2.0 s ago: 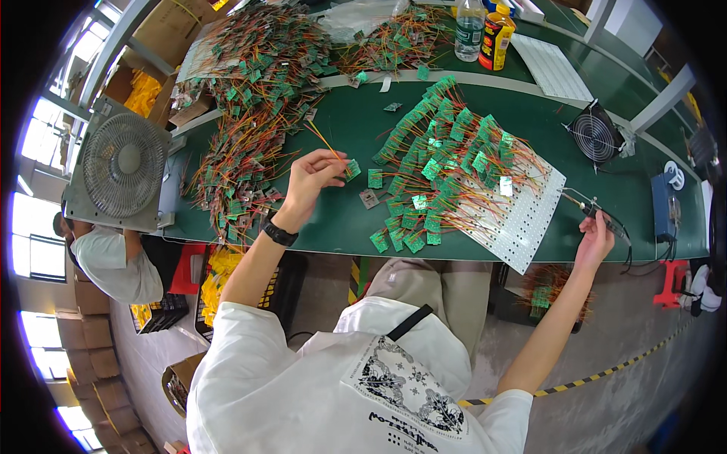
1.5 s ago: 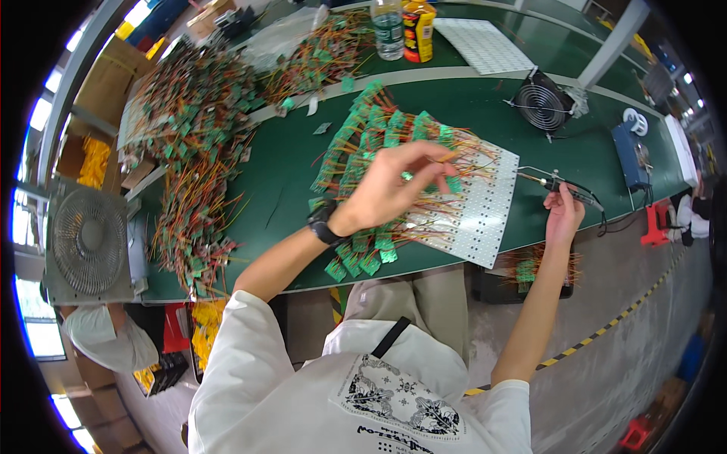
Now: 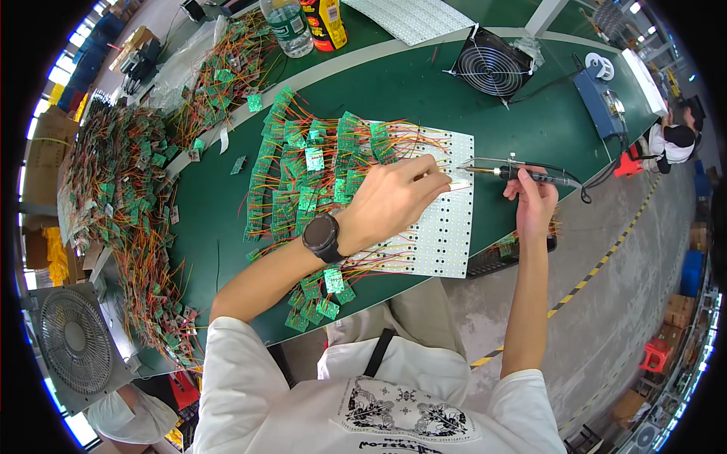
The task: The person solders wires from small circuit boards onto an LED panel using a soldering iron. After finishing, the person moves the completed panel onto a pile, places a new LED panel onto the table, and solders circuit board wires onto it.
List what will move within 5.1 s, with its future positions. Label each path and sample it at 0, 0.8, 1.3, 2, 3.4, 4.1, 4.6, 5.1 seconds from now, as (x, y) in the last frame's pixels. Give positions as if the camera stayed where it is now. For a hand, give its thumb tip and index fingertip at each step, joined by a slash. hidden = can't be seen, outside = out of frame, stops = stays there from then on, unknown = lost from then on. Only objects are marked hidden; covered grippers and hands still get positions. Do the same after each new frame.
left hand: (442, 192)/(445, 185) (426, 189)/(425, 187) (424, 190)/(421, 189) (424, 190)/(422, 189) (428, 198)/(427, 194) (421, 199)/(420, 197) stops

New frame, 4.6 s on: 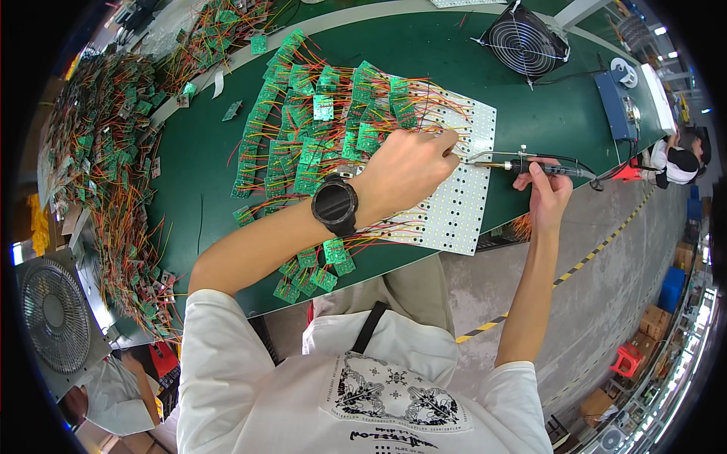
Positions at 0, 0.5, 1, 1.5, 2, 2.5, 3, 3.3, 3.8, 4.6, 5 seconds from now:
soldering iron: (534, 168) (540, 166) (540, 155) (539, 153) (539, 151) (542, 152) (541, 153) (541, 155) (545, 158) (541, 166) (541, 168)
small green circuit board with wires: hidden hidden hidden hidden (164, 291) (161, 262) (213, 248) (224, 252) (221, 252) hidden hidden
left hand: (435, 167)/(436, 163) (436, 167)/(437, 162) (449, 171)/(448, 157) (204, 243)/(199, 239) (172, 285)/(161, 287) (176, 263)/(164, 250) (198, 255)/(197, 241) (214, 238)/(206, 238) (205, 227)/(211, 220) (441, 171)/(437, 167) (436, 173)/(434, 168)
right hand: (534, 165)/(530, 156) (543, 164)/(537, 154) (542, 154)/(539, 145) (547, 152)/(538, 145) (549, 152)/(540, 145) (548, 151)/(540, 144) (549, 154)/(541, 144) (548, 155)/(541, 145) (551, 156)/(544, 148) (545, 161)/(539, 155) (545, 166)/(541, 156)

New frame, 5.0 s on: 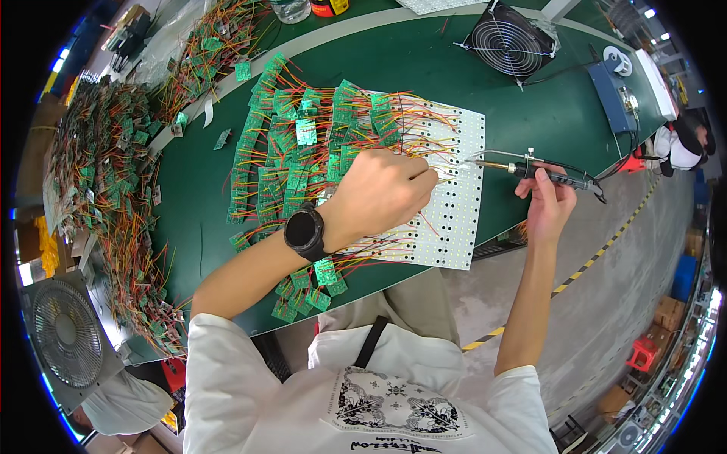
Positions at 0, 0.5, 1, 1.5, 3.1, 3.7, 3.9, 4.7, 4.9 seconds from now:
left hand: (425, 188)/(422, 184) (423, 187)/(422, 184) (421, 186)/(419, 183) (421, 187)/(418, 183) (431, 191)/(430, 185) (431, 190)/(430, 185) (429, 191)/(427, 183) (393, 195)/(398, 174) (206, 207)/(196, 208)

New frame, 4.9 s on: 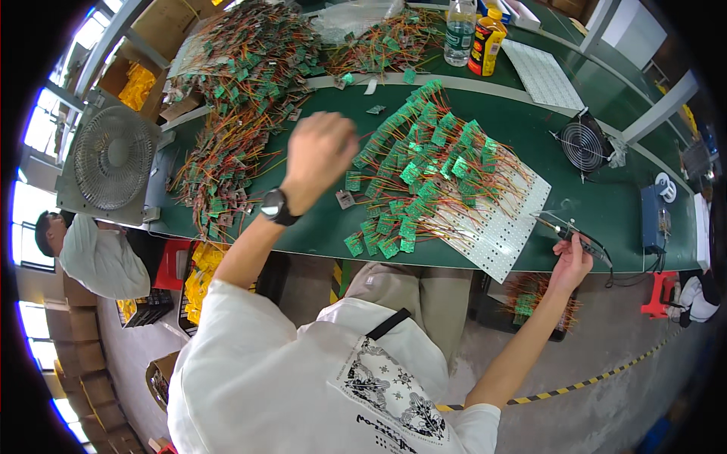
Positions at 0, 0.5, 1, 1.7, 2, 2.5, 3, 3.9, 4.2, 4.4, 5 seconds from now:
soldering iron: (573, 236) (574, 238) (573, 237) (571, 237) (574, 239) (571, 240) (570, 238) (574, 243) (565, 246) stops
small green circuit board with wires: hidden hidden hidden (282, 142) (273, 167) (279, 185) (452, 200) hidden hidden hidden hidden
left hand: (352, 139)/(347, 134) (262, 136)/(254, 132) (277, 129)/(269, 120) (288, 145)/(282, 136) (283, 162)/(278, 148) (297, 186)/(294, 183) (476, 213)/(480, 213) (494, 222)/(496, 219) stops
right hand: (578, 236)/(575, 230) (579, 238)/(576, 230) (578, 237)/(576, 229) (577, 237)/(575, 229) (578, 239)/(576, 231) (576, 238)/(574, 232) (575, 236)/(572, 233) (577, 242)/(577, 235) (567, 245)/(567, 238) stops

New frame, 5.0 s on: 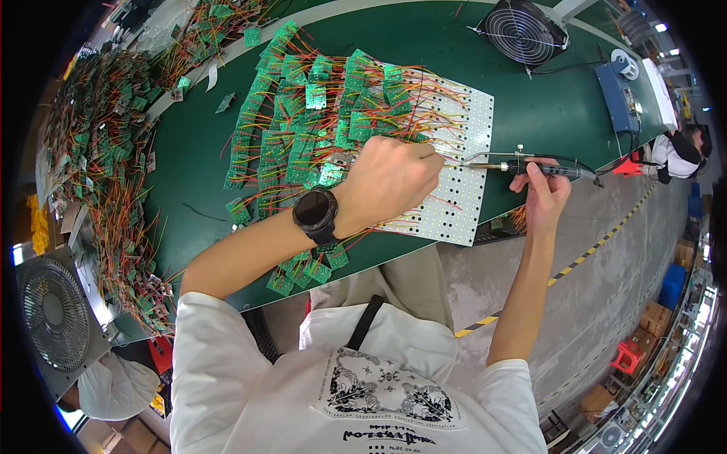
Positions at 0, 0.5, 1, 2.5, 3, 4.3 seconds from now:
soldering iron: (529, 168) (537, 167) (538, 168) (526, 170) (535, 168) (534, 154)
left hand: (430, 173)/(429, 169) (432, 174)/(429, 169) (437, 189)/(447, 178) (430, 173)/(433, 167) (428, 171)/(430, 164) (130, 252)/(132, 268)

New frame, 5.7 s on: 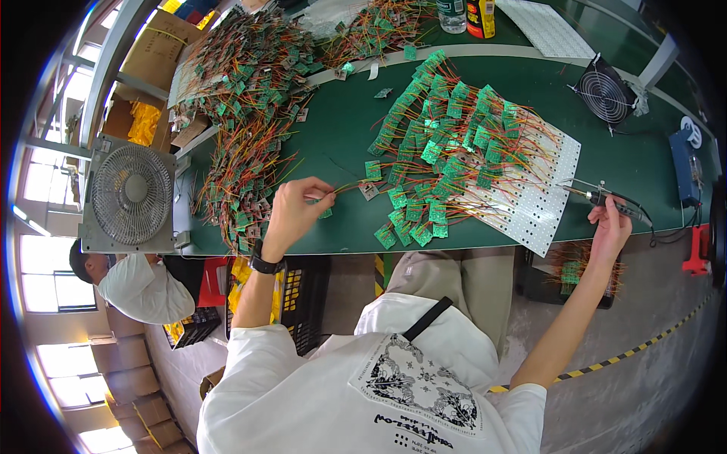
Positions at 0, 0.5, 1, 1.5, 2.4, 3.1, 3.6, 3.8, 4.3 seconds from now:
left hand: (329, 194)/(328, 189) (330, 188)/(334, 184) (505, 170)/(508, 167) (523, 193)/(524, 188) (522, 187)/(522, 184) (525, 188)/(523, 184) (523, 189)/(520, 184) (525, 189)/(521, 185) (518, 222)/(520, 211)

